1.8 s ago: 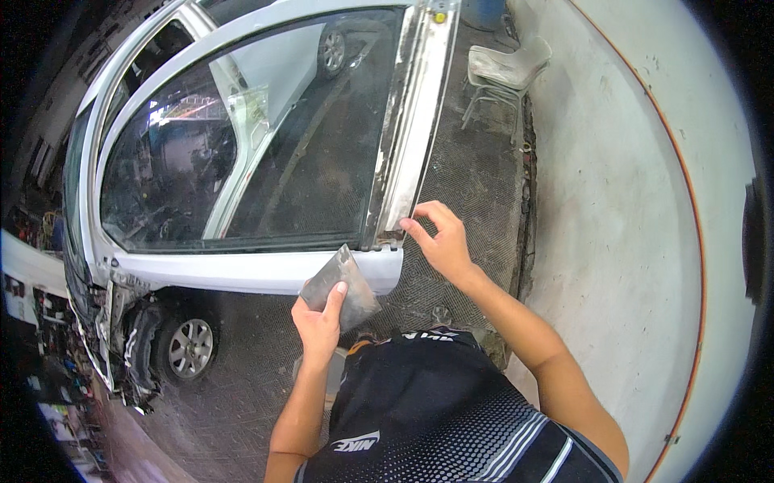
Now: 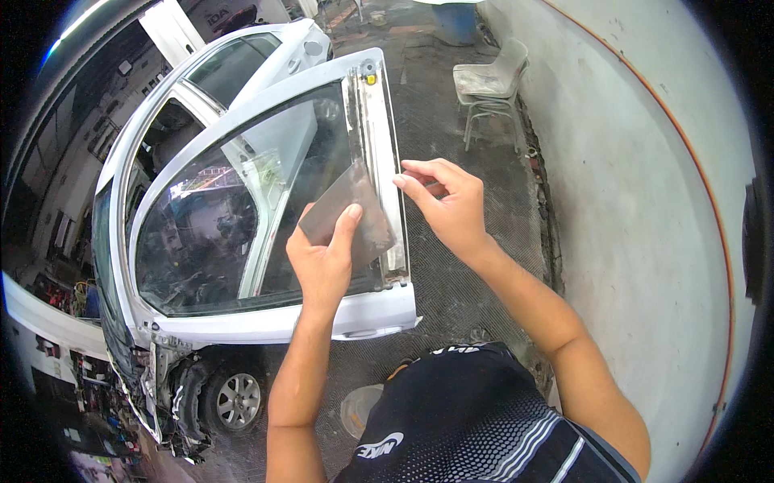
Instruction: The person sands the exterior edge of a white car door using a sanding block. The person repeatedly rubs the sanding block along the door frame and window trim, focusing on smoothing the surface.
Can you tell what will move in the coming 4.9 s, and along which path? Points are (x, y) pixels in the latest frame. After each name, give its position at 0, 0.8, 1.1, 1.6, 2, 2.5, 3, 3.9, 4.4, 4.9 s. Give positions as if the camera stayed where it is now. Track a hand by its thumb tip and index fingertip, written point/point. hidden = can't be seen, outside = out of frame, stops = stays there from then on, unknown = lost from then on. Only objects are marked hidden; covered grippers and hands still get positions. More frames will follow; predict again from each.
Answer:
flat gray metal scraper: (351, 215) (332, 280) (329, 316) (363, 344) (357, 351) (352, 354) (375, 352) (380, 348) (356, 292) (383, 182)
left hand: (354, 206)/(348, 204) (332, 276)/(327, 272) (330, 314)/(327, 312) (362, 337)/(360, 341) (358, 346)/(355, 347) (353, 350)/(350, 350) (377, 347)/(372, 348) (382, 344)/(377, 345) (357, 291)/(342, 275) (383, 165)/(373, 158)
right hand: (404, 178)/(404, 165) (408, 172)/(417, 172) (408, 162)/(418, 161) (405, 165)/(415, 169) (412, 160)/(421, 165) (432, 167)/(441, 166) (408, 177)/(411, 171) (439, 180)/(450, 183) (408, 117)/(407, 103) (409, 133)/(401, 130)

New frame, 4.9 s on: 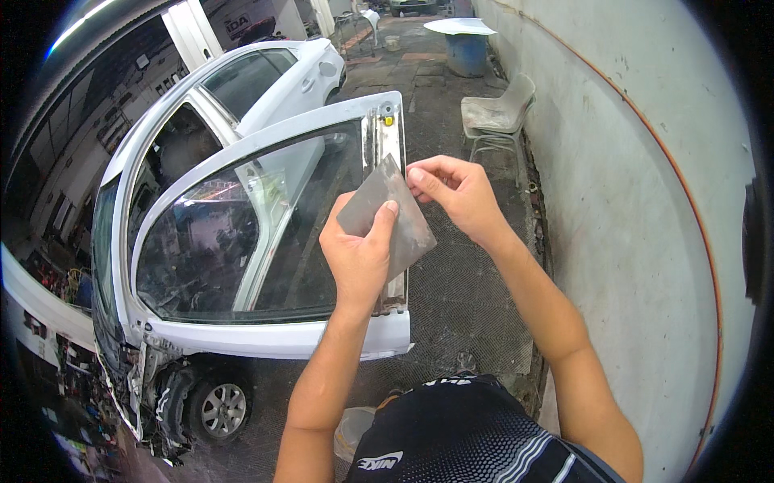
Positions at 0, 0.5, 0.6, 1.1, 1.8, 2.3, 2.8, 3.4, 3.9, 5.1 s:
flat gray metal scraper: (388, 219) (392, 237) (393, 237) (396, 240) (389, 229) (384, 223) (382, 217) (379, 218) (382, 210) (387, 215)
left hand: (389, 203)/(380, 196) (394, 217)/(384, 209) (395, 214)/(385, 203) (388, 213)/(382, 202) (384, 203)/(376, 191) (380, 190)/(374, 180) stops
right hand: (415, 174)/(407, 171) (408, 202)/(405, 196) (408, 203)/(405, 194) (404, 202)/(401, 195) (402, 199)/(399, 194) (402, 201)/(399, 196) (404, 195)/(400, 192) (401, 200)/(398, 196) (404, 192)/(399, 188) (401, 186)/(397, 178)

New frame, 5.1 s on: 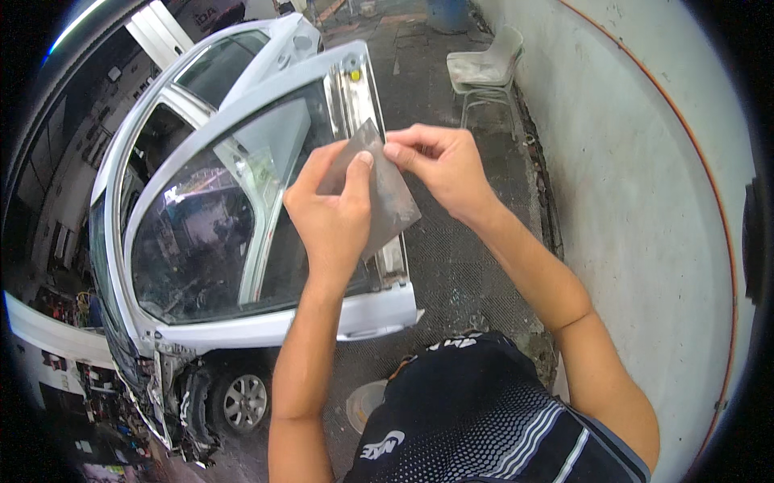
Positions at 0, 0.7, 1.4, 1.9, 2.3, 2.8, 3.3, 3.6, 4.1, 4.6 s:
flat gray metal scraper: (374, 187) (367, 181) (369, 177) (355, 241) (350, 285) (353, 308) (358, 315) (355, 323) (354, 340) (385, 318)
left hand: (359, 154)/(353, 144) (357, 143)/(351, 135) (371, 144)/(365, 137) (347, 220)/(340, 208) (343, 269)/(336, 258) (345, 293)/(340, 286) (352, 302)/(346, 295) (346, 310)/(341, 302) (341, 327)/(338, 321) (379, 308)/(371, 303)
right hand: (387, 152)/(382, 143) (385, 145)/(380, 137) (394, 148)/(388, 134) (389, 147)/(394, 132) (403, 137)/(413, 140) (491, 131)/(496, 115) (397, 130)/(401, 125) (392, 130)/(409, 125) (479, 154)/(486, 134) (397, 159)/(397, 153)

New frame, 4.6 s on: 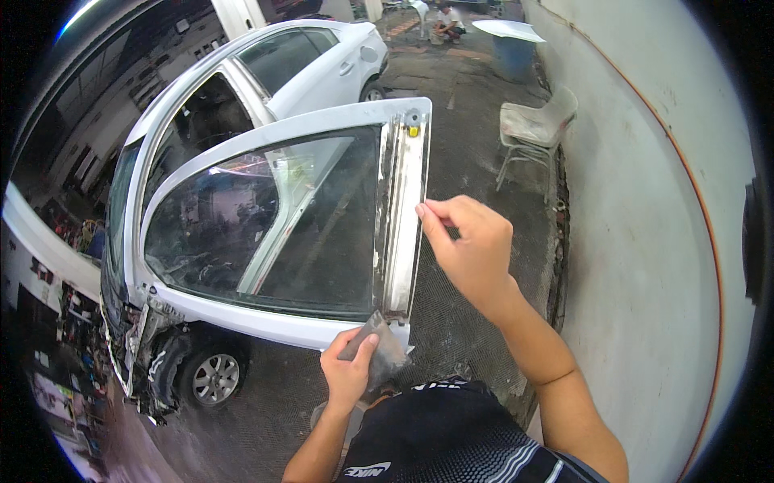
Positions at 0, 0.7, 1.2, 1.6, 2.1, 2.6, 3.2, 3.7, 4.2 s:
flat gray metal scraper: (375, 348) (388, 349) (379, 320) (403, 267) (410, 238) (407, 228) (412, 221) (409, 224) (411, 228)
left hand: (372, 338)/(367, 330) (375, 338)/(364, 329) (370, 307)/(359, 297) (401, 231)/(392, 218) (409, 193)/(401, 181) (411, 182)/(404, 174) (411, 174)/(402, 163) (410, 174)/(403, 164) (410, 182)/(403, 175)
right hand: (428, 210)/(430, 205) (425, 209)/(437, 209) (512, 222)/(518, 189) (448, 190)/(472, 85) (440, 178)/(418, 94) (435, 172)/(418, 96) (437, 167)/(418, 92) (434, 164)/(421, 88) (431, 169)/(417, 93)

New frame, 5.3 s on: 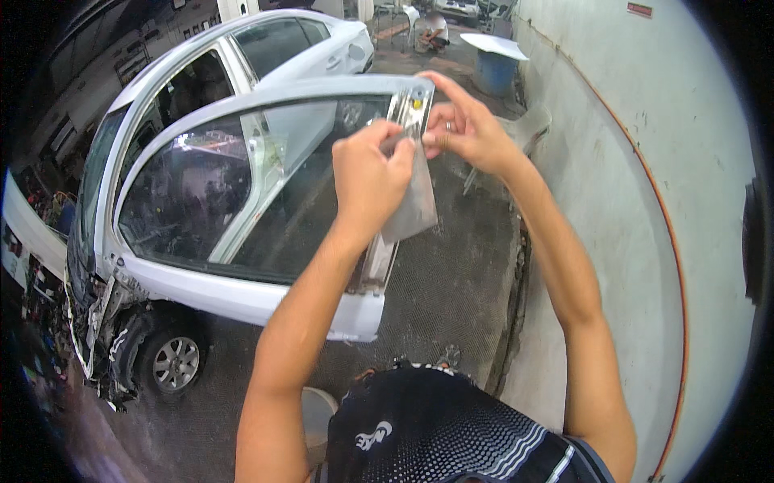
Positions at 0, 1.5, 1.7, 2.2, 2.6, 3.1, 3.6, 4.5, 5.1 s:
flat gray metal scraper: (404, 186) (401, 187) (401, 188) (406, 182) (400, 182) (397, 179) (393, 173) (391, 160) (382, 154)
left hand: (407, 144)/(398, 140) (403, 142)/(393, 138) (403, 138)/(396, 135) (403, 133)/(396, 130) (404, 131)/(397, 128) (405, 131)/(395, 125) (403, 121)/(396, 115) (405, 114)/(394, 107) (405, 106)/(394, 100)
right hand: (427, 136)/(419, 74) (423, 130)/(415, 81) (421, 129)/(413, 79) (425, 119)/(414, 77) (423, 112)/(411, 78) stops

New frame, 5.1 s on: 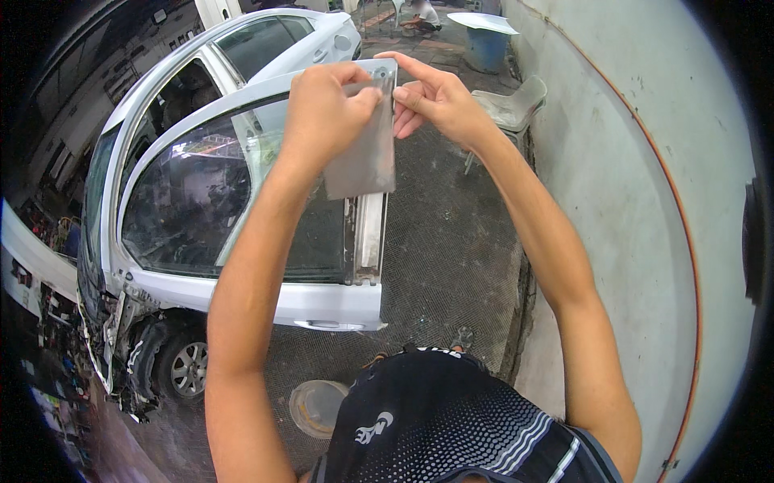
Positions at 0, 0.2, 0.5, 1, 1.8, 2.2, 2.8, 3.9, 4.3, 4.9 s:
flat gray metal scraper: (359, 140) (361, 138) (365, 129) (295, 38) (308, 37) (305, 36) (307, 37) (306, 41) stops
left hand: (375, 89)/(366, 84) (379, 86)/(366, 80) (377, 87)/(365, 80) (255, 14)/(266, 23) (303, 32)/(294, 44) (299, 33)/(292, 45) (299, 32)/(292, 45) (296, 34)/(287, 47) stops
right hand: (395, 92)/(381, 58) (396, 91)/(383, 56) (399, 92)/(383, 60) (394, 107)/(400, 99) (448, 96)/(467, 114) (404, 91)/(413, 90) (401, 90)/(423, 92) (405, 93)/(418, 99) (402, 96)/(418, 97) (465, 184)/(459, 181)

